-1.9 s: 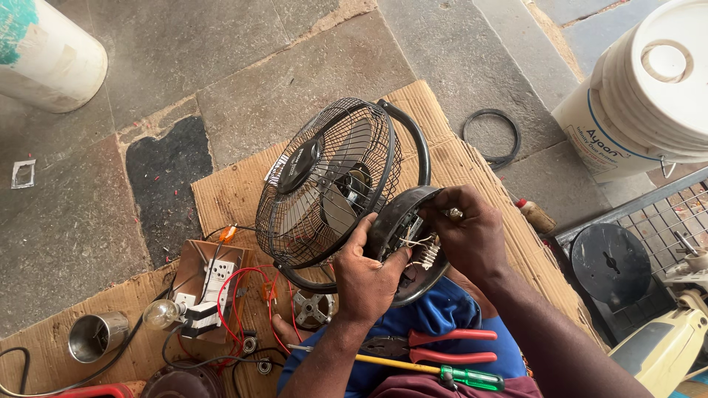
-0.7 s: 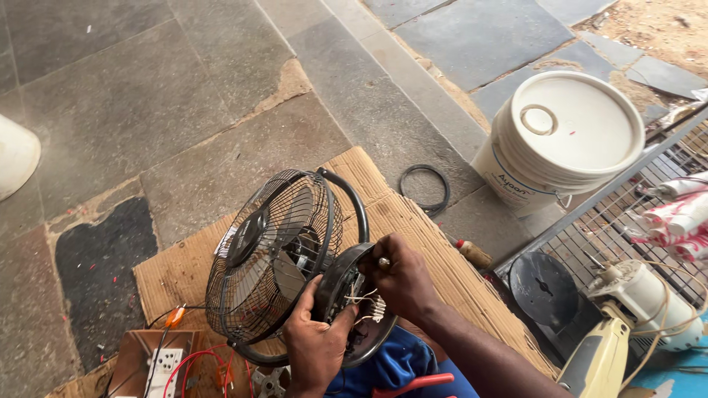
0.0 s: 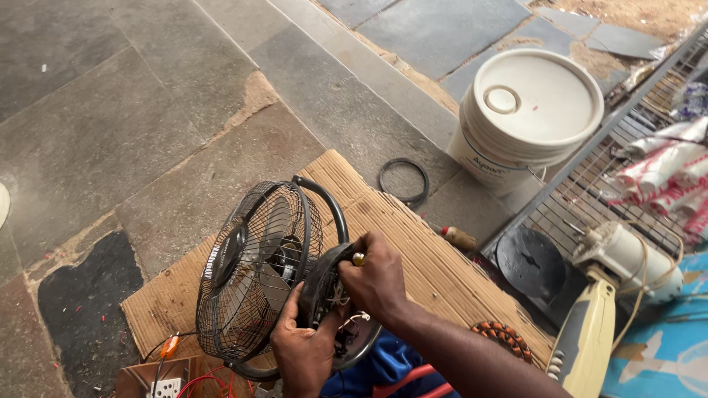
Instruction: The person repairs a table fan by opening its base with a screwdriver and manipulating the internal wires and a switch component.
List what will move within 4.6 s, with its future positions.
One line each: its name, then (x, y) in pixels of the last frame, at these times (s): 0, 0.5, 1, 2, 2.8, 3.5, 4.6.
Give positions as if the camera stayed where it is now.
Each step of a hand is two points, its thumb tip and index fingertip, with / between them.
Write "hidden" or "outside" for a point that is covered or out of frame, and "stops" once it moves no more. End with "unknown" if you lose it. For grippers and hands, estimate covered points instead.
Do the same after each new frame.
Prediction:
small yellow screwdriver: (357, 260) (360, 256) (357, 257) (367, 259) (382, 265) (421, 298) (373, 277)
right hand: (348, 260)/(357, 253) (346, 262)/(360, 253) (349, 260)/(365, 247) (354, 260)/(367, 249) (355, 273)/(356, 266) (400, 291)/(389, 296) (352, 283)/(346, 276)

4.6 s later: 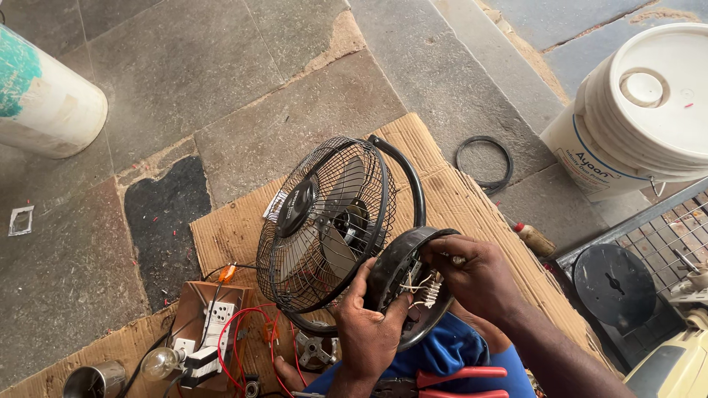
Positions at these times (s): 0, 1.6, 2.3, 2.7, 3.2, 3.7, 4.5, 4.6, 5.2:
black table fan: (354, 238) (332, 246) (329, 248) (337, 251) (338, 245) stops
small yellow screwdriver: (454, 261) hidden (497, 272) (553, 266) (464, 268) (461, 273) (452, 264) (451, 259) (432, 251)
left hand: (408, 295)/(384, 260) (406, 274)/(384, 271) (395, 288)/(370, 256) (397, 290)/(377, 260) (399, 290)/(382, 259) (398, 290)/(379, 258) (399, 290)/(383, 259) (401, 290)/(383, 258) (397, 282)/(381, 252)
right hand: (430, 262)/(423, 253) (443, 220)/(447, 223) (528, 212)/(506, 205) (566, 277)/(555, 273) (464, 281)/(460, 261) (464, 288)/(458, 266) (450, 274)/(449, 256) (447, 271)/(449, 255) (438, 260)/(436, 249)

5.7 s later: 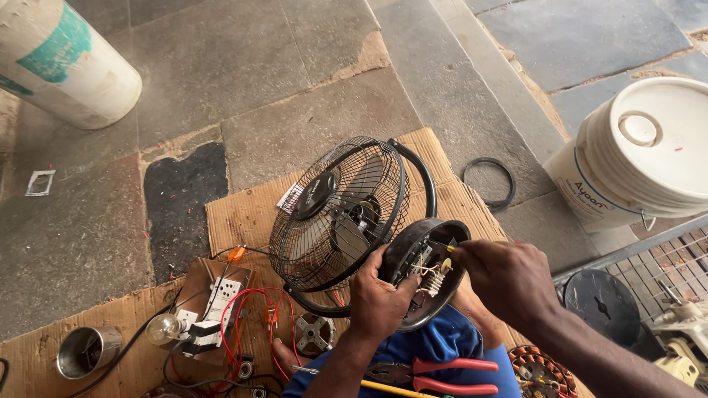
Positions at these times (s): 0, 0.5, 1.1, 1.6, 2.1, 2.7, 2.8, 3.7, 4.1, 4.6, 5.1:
black table fan: (364, 229) (365, 228) (365, 227) (365, 230) (367, 233) (375, 227) (380, 225) stops
small yellow screwdriver: (451, 249) (448, 252) (451, 242) (453, 244) (450, 245) (483, 289) (477, 290) (448, 342) (437, 336) (418, 327) (416, 322)
right hand: (459, 255)/(460, 251) (453, 255)/(463, 266) (460, 243)/(461, 255) (451, 252)/(454, 245) (455, 243)/(463, 248) (481, 299)/(481, 290) (478, 303)/(477, 292) (448, 352)/(448, 333) (445, 338)/(429, 289) (427, 332)/(418, 306) (426, 321)/(418, 308)

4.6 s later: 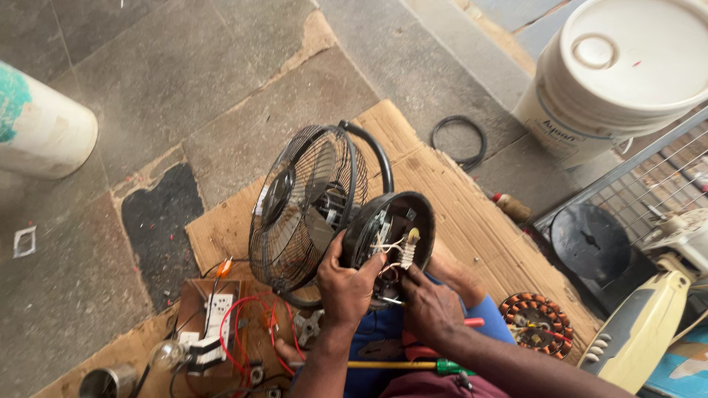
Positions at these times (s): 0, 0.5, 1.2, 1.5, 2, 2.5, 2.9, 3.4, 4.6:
black table fan: (336, 214) (334, 213) (333, 215) (332, 223) (331, 216) (331, 219) (328, 221) stops
small yellow screwdriver: (400, 303) (398, 299) (401, 292) (408, 289) (437, 289) (409, 279) (403, 276) (410, 275) (384, 311)
left hand: (381, 254)/(372, 237) (382, 252)/(372, 231) (369, 270)/(353, 240) (368, 277)/(352, 244) (363, 276)/(345, 245) (358, 271)/(347, 248) (357, 275)/(344, 250) (370, 278)/(348, 252) (357, 273)/(337, 244)
right hand: (409, 306)/(397, 284) (408, 296)/(398, 285) (411, 295)/(404, 290) (413, 295)/(412, 295) (406, 291)/(399, 282) (380, 275)/(383, 269) (372, 272)/(383, 266) (384, 270)/(388, 263) (381, 345)/(372, 273)

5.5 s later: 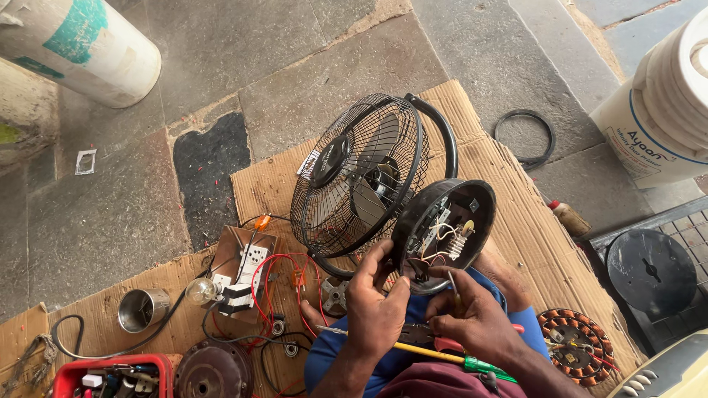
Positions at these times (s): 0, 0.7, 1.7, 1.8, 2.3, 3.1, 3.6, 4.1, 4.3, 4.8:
small yellow screwdriver: (457, 301) (456, 311) (446, 296) (458, 294) (459, 265) stops
left hand: (405, 276)/(394, 242) (414, 272)/(394, 237) (411, 261)/(393, 217) (413, 265)/(393, 221) (422, 268)/(400, 225) (417, 275)/(394, 227) stops
right hand: (433, 327)/(427, 270) (440, 340)/(427, 284) (426, 320)/(437, 254) (430, 294)/(432, 258) (427, 260)/(450, 251) (425, 261)/(446, 253) stops

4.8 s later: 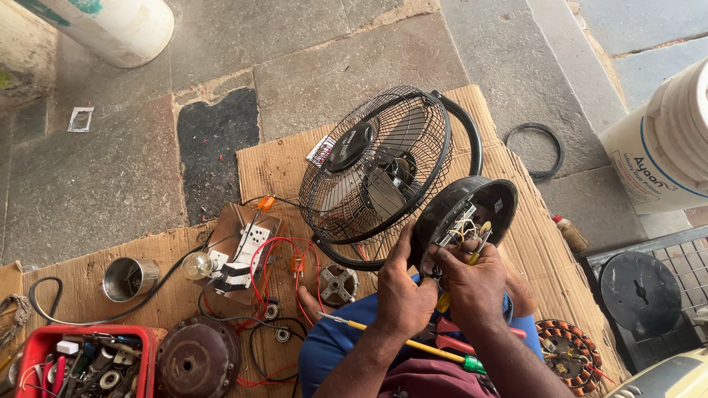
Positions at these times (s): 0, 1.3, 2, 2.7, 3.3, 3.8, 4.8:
small yellow screwdriver: (472, 259) hidden hidden (522, 283) (472, 272) (474, 267) (462, 256)
left hand: (432, 262)/(411, 218) (436, 263)/(418, 218) (437, 249)/(414, 223) stops
right hand: (436, 249)/(458, 245) (439, 244)/(456, 246) (436, 243)/(453, 245) (520, 279)/(521, 255) (468, 287)/(465, 263) (467, 278)/(466, 259) (469, 263)/(472, 256)

